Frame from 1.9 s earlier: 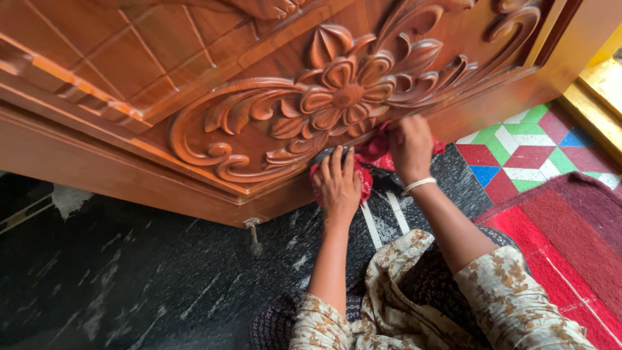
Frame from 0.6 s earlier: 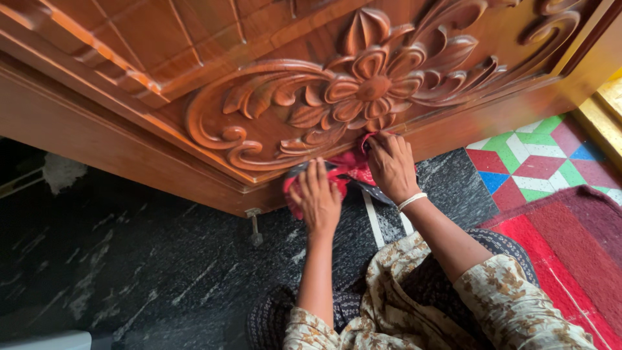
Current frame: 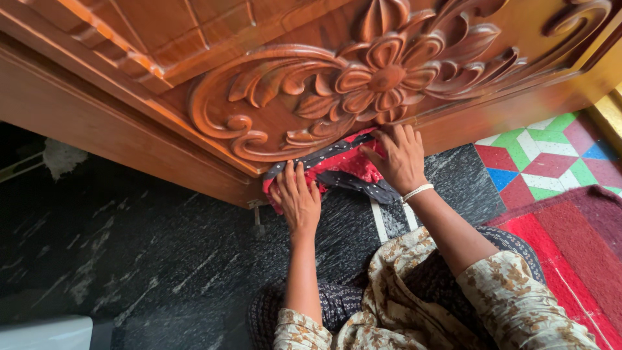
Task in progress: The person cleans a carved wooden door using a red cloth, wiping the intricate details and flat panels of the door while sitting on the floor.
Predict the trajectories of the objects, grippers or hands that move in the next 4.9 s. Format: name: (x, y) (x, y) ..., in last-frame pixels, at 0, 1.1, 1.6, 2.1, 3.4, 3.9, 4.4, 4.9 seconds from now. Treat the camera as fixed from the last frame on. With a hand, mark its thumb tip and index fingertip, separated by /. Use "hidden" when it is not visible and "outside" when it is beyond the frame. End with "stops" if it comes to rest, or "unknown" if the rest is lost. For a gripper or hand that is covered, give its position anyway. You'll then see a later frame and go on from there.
red and black dotted cloth: (340, 163) (319, 165) (317, 168) (312, 166) (330, 159) (354, 156) (425, 135) (383, 144)
left hand: (313, 181)/(298, 164) (285, 176)/(276, 164) (279, 174)/(274, 164) (279, 174)/(272, 164) (323, 171)/(307, 158) (354, 169)/(333, 149) (421, 151)/(413, 124) (361, 165)/(351, 141)
right hand: (363, 150)/(373, 133) (344, 151)/(349, 144) (346, 155)/(344, 148) (339, 142)/(341, 138) (368, 149)/(363, 134) (394, 138)/(390, 128) (451, 112)/(453, 106) (416, 131)/(415, 115)

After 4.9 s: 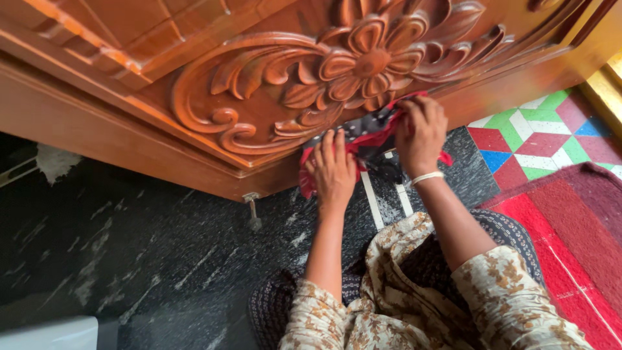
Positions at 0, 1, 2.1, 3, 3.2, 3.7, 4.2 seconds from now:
red and black dotted cloth: (371, 133) (287, 171) (368, 149) (481, 114) (506, 109) (531, 101) (487, 117)
left hand: (351, 155)/(340, 131) (276, 189)/(251, 171) (375, 165)/(357, 138) (477, 141)/(474, 108) (498, 134)/(498, 100) (516, 121)/(515, 88) (479, 138)/(478, 106)
right hand: (404, 119)/(401, 103) (319, 170)/(304, 147) (383, 154)/(382, 129) (499, 110)/(510, 91) (527, 101)/(539, 76) (560, 80)/(569, 66) (500, 104)/(507, 87)

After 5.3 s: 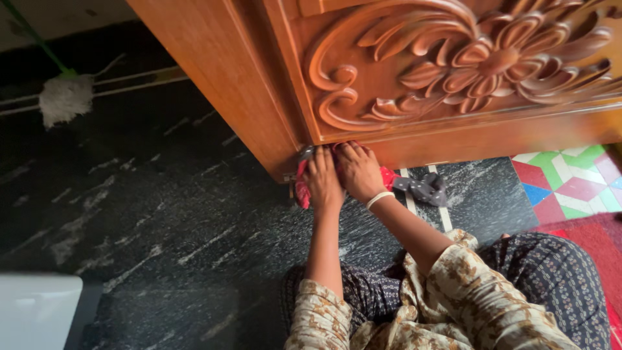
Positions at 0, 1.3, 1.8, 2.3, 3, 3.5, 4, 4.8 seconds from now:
red and black dotted cloth: (340, 170) (413, 184) (438, 182) (516, 107) outside outside outside outside
left hand: (335, 174)/(325, 148) (407, 198)/(396, 186) (477, 207)/(463, 164) (454, 134)/(421, 128) unknown
right hand: (339, 168)/(335, 147) (473, 180)/(480, 185) (439, 224)/(422, 225) (583, 109)/(601, 84) outside outside outside outside

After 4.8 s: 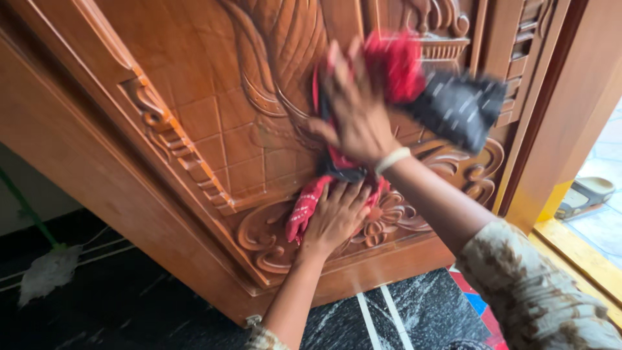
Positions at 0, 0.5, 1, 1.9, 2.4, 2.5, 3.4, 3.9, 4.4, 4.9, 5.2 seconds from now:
red and black dotted cloth: (374, 107) (388, 138) (399, 162) (235, 159) (446, 168) (450, 138) (367, 223) (447, 194) (399, 191) (444, 191) (401, 208)
left hand: (367, 209)/(368, 181) (220, 178)/(185, 161) (140, 195)/(84, 214) (170, 198)/(95, 191) (206, 159)/(126, 161) (209, 163)/(128, 165) (211, 169)/(152, 166) (315, 203)/(305, 183) stops

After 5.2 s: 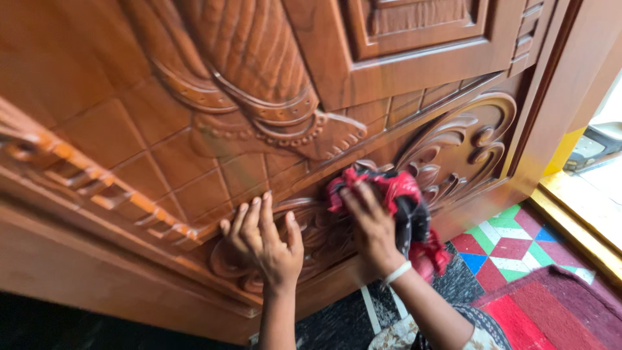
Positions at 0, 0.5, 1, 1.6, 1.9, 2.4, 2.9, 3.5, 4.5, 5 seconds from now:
red and black dotted cloth: (398, 204) (447, 183) (374, 228) (366, 233) (350, 254) (231, 324) (304, 246) (375, 202) (440, 155) (425, 222)
left hand: (289, 212)/(268, 196) (293, 210)/(271, 195) (293, 222)/(266, 207) (350, 266)/(341, 263) (306, 278)/(310, 273) (263, 292)/(256, 289) (313, 234)/(319, 212) (370, 196)/(382, 171) (437, 170)/(456, 147) (440, 215)/(457, 189)
right hand: (362, 210)/(354, 190) (448, 164)/(457, 144) (323, 252)/(321, 236) (375, 218)/(392, 181) (360, 243)/(364, 223) (364, 267)/(361, 261) (362, 281)/(361, 260) (357, 285)/(361, 256) (363, 283)/(366, 260) (372, 268)/(369, 262)

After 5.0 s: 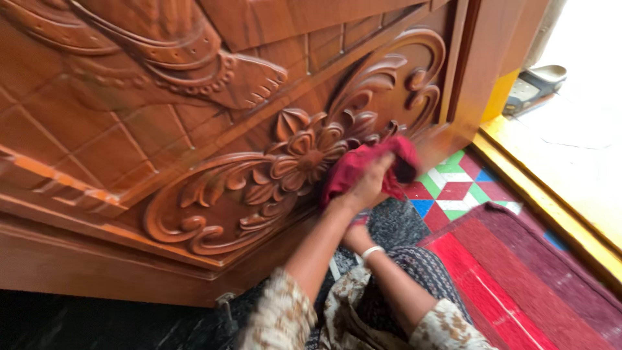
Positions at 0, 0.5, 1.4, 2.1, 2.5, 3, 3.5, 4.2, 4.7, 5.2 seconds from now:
red and black dotted cloth: (367, 170) (379, 206) (459, 153) (408, 164) (441, 133) (427, 157) (436, 141) (357, 192) (321, 212) (289, 235)
left hand: (381, 162)/(395, 133) (359, 161)/(365, 140) (346, 210)/(354, 187) (357, 210)/(353, 190) (359, 207)/(355, 196) (361, 208)/(357, 198) (358, 207)/(354, 199) (305, 239)/(302, 218) (308, 242)/(302, 234) (302, 266)/(288, 251)
right hand: (329, 224)/(327, 219) (405, 265)/(397, 265) (478, 132)/(478, 133) (404, 166)/(413, 148) (446, 129)/(451, 122) (419, 153)/(428, 146) (436, 139)/(441, 130) (360, 186)/(354, 171) (319, 211)/(316, 199) (279, 234)/(273, 225)

